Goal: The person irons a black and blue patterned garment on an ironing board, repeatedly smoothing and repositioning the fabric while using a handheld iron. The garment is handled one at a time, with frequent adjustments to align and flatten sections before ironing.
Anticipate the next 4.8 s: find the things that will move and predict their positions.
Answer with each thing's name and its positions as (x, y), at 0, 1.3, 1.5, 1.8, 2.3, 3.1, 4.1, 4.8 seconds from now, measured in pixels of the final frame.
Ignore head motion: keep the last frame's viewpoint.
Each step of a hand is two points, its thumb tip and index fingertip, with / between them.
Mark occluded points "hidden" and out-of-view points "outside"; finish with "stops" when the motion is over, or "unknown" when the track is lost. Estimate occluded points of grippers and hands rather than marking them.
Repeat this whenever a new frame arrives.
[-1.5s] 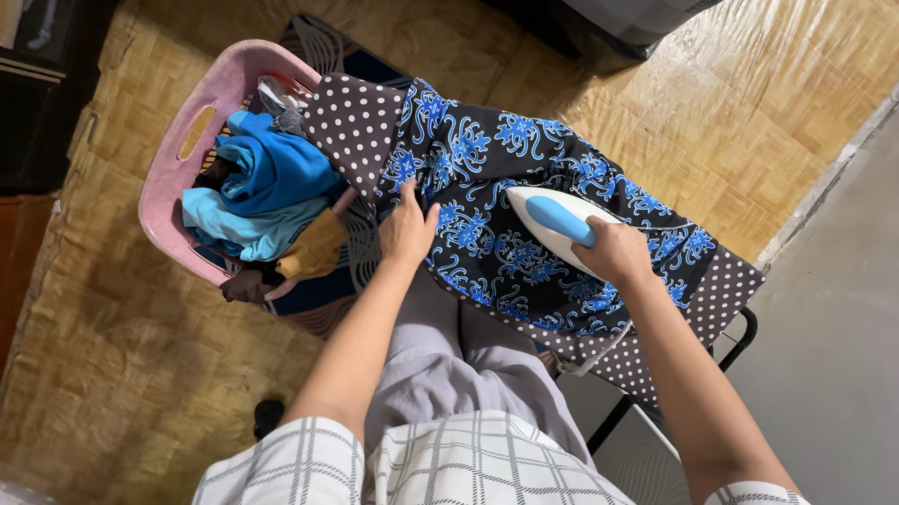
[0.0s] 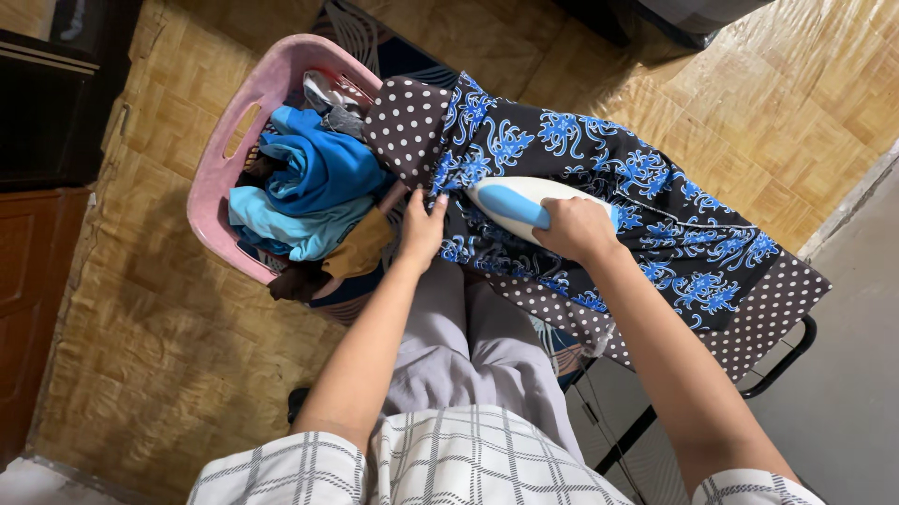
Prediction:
white and blue iron: (537, 210) (521, 205) (527, 198) (515, 200) (509, 203) (509, 203) (531, 259) (777, 342)
black and blue patterned garment: (583, 203) (583, 206) (580, 206) (583, 201) (585, 211) (585, 228) (588, 216) (581, 235)
left hand: (444, 194)/(430, 189) (423, 201)/(416, 203) (421, 199)/(419, 205) (422, 202)/(424, 210) (440, 240)/(440, 236) (437, 249)/(434, 245) (430, 239)/(433, 243) (506, 230)/(513, 237)
right hand: (539, 227)/(549, 213) (520, 221)/(530, 209) (520, 209)/(529, 199) (514, 222)/(524, 206) (609, 298)/(619, 288) (605, 290)/(613, 278) (549, 280)/(535, 269) (727, 355)/(745, 354)

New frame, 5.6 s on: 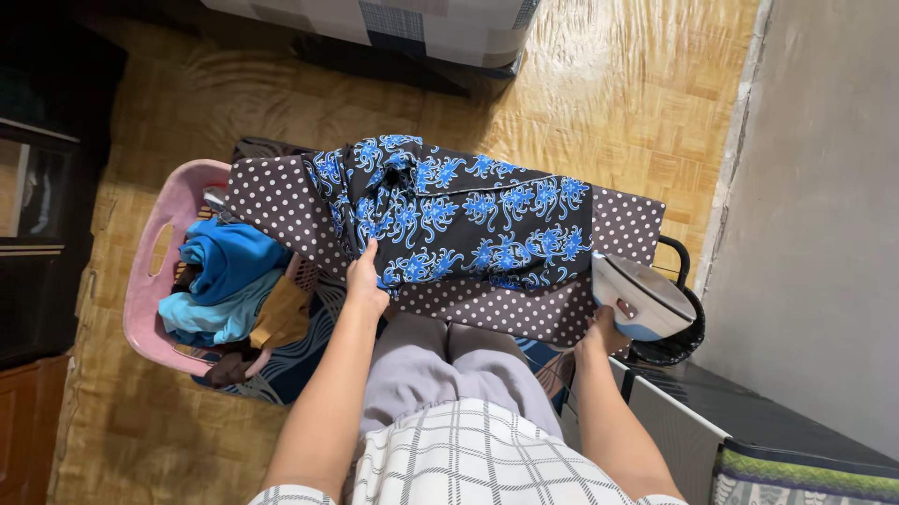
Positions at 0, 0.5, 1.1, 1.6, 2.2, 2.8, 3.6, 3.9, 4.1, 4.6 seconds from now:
white and blue iron: (641, 300) (632, 302) (632, 302) (632, 302) (632, 302) (632, 302) (632, 302) (632, 302) (626, 309) (542, 238)
black and blue patterned garment: (452, 217) (451, 217) (456, 210) (428, 264) (415, 250) (421, 227) (417, 245) (405, 245) stops
left hand: (374, 238)/(384, 238) (367, 246)/(376, 245) (325, 226)/(336, 223) (269, 307)/(283, 297) (289, 340)/(278, 335) (378, 230)/(381, 208) (413, 221)/(416, 187) (433, 266)/(439, 235) (432, 268)/(439, 238) (413, 220)/(416, 195)
right hand: (605, 304)/(617, 310) (563, 279)/(567, 286) (603, 243)/(584, 228) (575, 391)/(565, 363) (517, 397)/(518, 401) (524, 263)/(529, 238) (536, 257)/(541, 244) (570, 334)/(592, 347) (594, 326)/(611, 328) (540, 269)/(548, 264)

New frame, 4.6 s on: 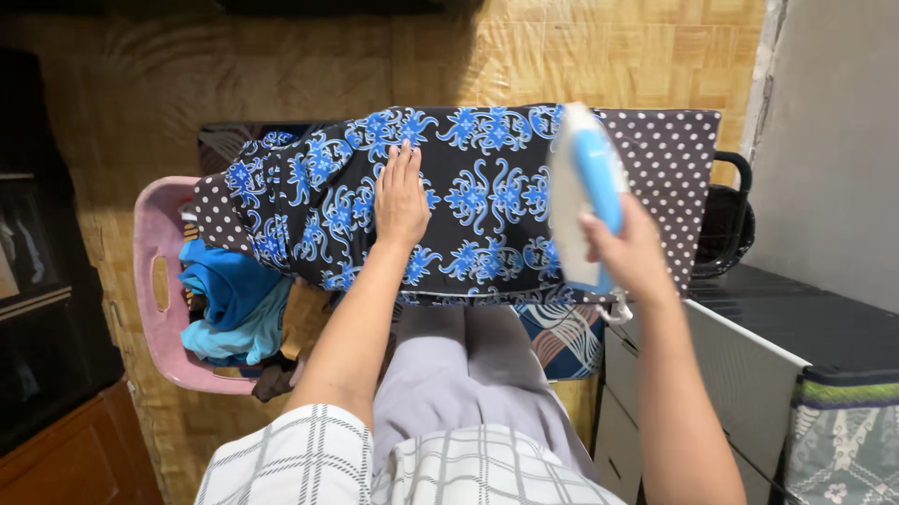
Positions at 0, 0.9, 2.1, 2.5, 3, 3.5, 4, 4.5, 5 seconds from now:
white and blue iron: (587, 196) (464, 101) (551, 191) (531, 248) (432, 262) (449, 280) (479, 279) (564, 257) (730, 177)
left hand: (420, 181)/(416, 150) (441, 166)/(421, 121) (436, 171)/(418, 125) (425, 181)/(413, 144) (377, 215)/(388, 191) (390, 221)/(389, 195) (410, 231)/(403, 199) (427, 228)/(423, 197) (549, 269)/(549, 229)
right hand: (586, 219)/(595, 208) (479, 150)/(512, 153) (558, 247)/(581, 235) (542, 295)/(566, 281) (442, 294)/(467, 281) (487, 321)/(505, 303) (518, 317)/(530, 305) (613, 286)/(621, 267) (705, 200)/(718, 196)

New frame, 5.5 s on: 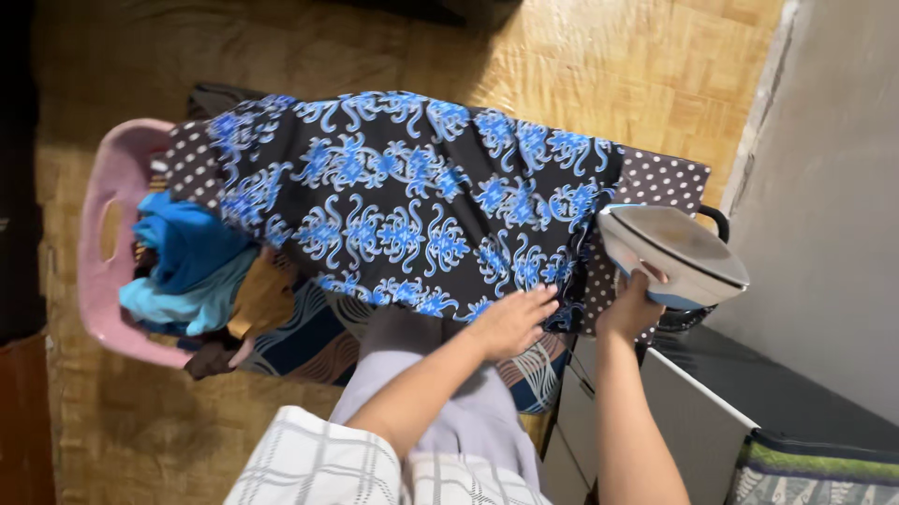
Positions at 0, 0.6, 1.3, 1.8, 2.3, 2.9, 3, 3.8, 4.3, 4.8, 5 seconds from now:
white and blue iron: (669, 257) (640, 257) (640, 257) (640, 257) (640, 257) (640, 257) (640, 257) (640, 257) (640, 257) (640, 257) (670, 277)
black and blue patterned garment: (414, 203) (431, 187) (448, 205) (428, 207) (427, 191) (438, 179) (434, 179) (415, 185) (415, 193) (425, 196) (420, 201)
left hand: (539, 327)/(553, 298) (263, 208)/(247, 206) (332, 228)/(308, 206) (287, 285)/(283, 284) (302, 293)/(287, 290) (291, 219)/(251, 198) (270, 210)/(233, 192) (289, 188)/(255, 145) (420, 298)/(426, 240) (442, 316)/(448, 259) (450, 311)/(457, 258)
right hand: (637, 272)/(648, 261) (545, 261)/(573, 260) (389, 151)/(400, 158) (404, 85)/(392, 93) (301, 79)/(310, 83) (409, 180)/(394, 156) (408, 187)/(392, 160) (420, 202)/(416, 165) (532, 289)/(572, 254) (574, 289)/(609, 271) (612, 273)/(652, 279)

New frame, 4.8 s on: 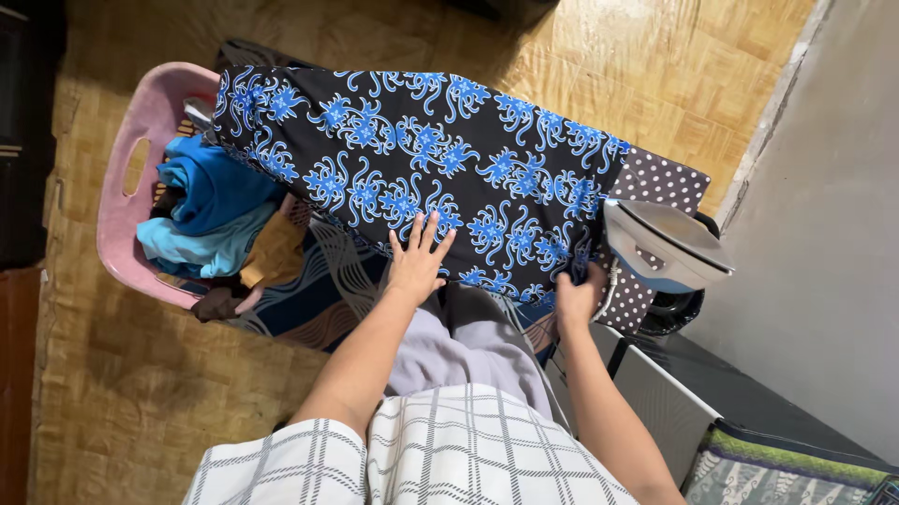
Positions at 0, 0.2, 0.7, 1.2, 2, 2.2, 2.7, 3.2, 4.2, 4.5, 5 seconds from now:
white and blue iron: (660, 247) (659, 251) (652, 247) (338, 168) (299, 4) (303, 57) (394, 44) (230, 20) (126, 57) (173, 82) (184, 21)
black and blue patterned garment: (435, 171) (431, 176) (431, 176) (431, 176) (431, 176) (431, 176) (431, 176) (423, 156) (420, 131) (423, 135) (407, 154)
left hand: (442, 284)/(454, 230) (451, 279)/(463, 229) (420, 247)/(421, 204) (331, 188)/(330, 127) (322, 186)/(333, 113) (321, 186)/(333, 113) (319, 185)/(329, 111) (250, 104)/(202, 72) (223, 84)/(215, 87) (225, 84)/(214, 87) (231, 77)/(217, 58)
right hand: (563, 273)/(596, 259) (599, 260)/(633, 269) (652, 256)/(659, 255) (422, 226)/(435, 228) (373, 114)/(397, 121) (375, 165)/(398, 166) (461, 123)/(477, 135) (360, 133)/(378, 141) (317, 170)/(326, 152) (348, 192)/(354, 170) (348, 137)/(369, 129)

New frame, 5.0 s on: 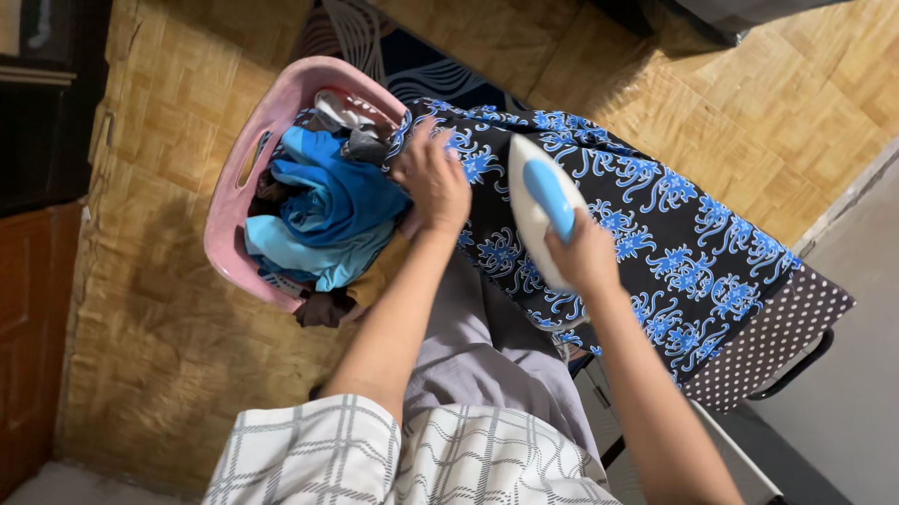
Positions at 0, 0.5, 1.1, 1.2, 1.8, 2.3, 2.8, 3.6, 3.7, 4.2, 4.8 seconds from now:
white and blue iron: (548, 208) (586, 246) (564, 283) (590, 254) (569, 312) (652, 254) (689, 274) (786, 333) (793, 334) (783, 347) (783, 347)
black and blue patterned garment: (597, 236) (597, 236) (597, 236) (597, 236) (597, 236) (597, 236) (597, 236) (597, 236) (597, 236) (576, 265) (560, 261)
left hand: (455, 153)/(450, 133) (547, 221)/(562, 190) (551, 231)/(560, 189) (552, 232)/(560, 189) (558, 232)/(565, 189) (646, 232)/(651, 191) (646, 241)/(652, 195) (621, 214)/(622, 170) (605, 204)/(607, 162) (562, 248)/(562, 207) (533, 290)/(531, 249)
right hand: (549, 231)/(569, 225) (603, 246)/(608, 256) (578, 288)/(586, 294) (607, 257)/(613, 267) (593, 320)/(599, 325) (680, 263)/(688, 264) (724, 282)/(734, 292) (820, 338)/(853, 351) (804, 331)/(847, 334) (698, 326)/(719, 326) (660, 358)/(664, 365)

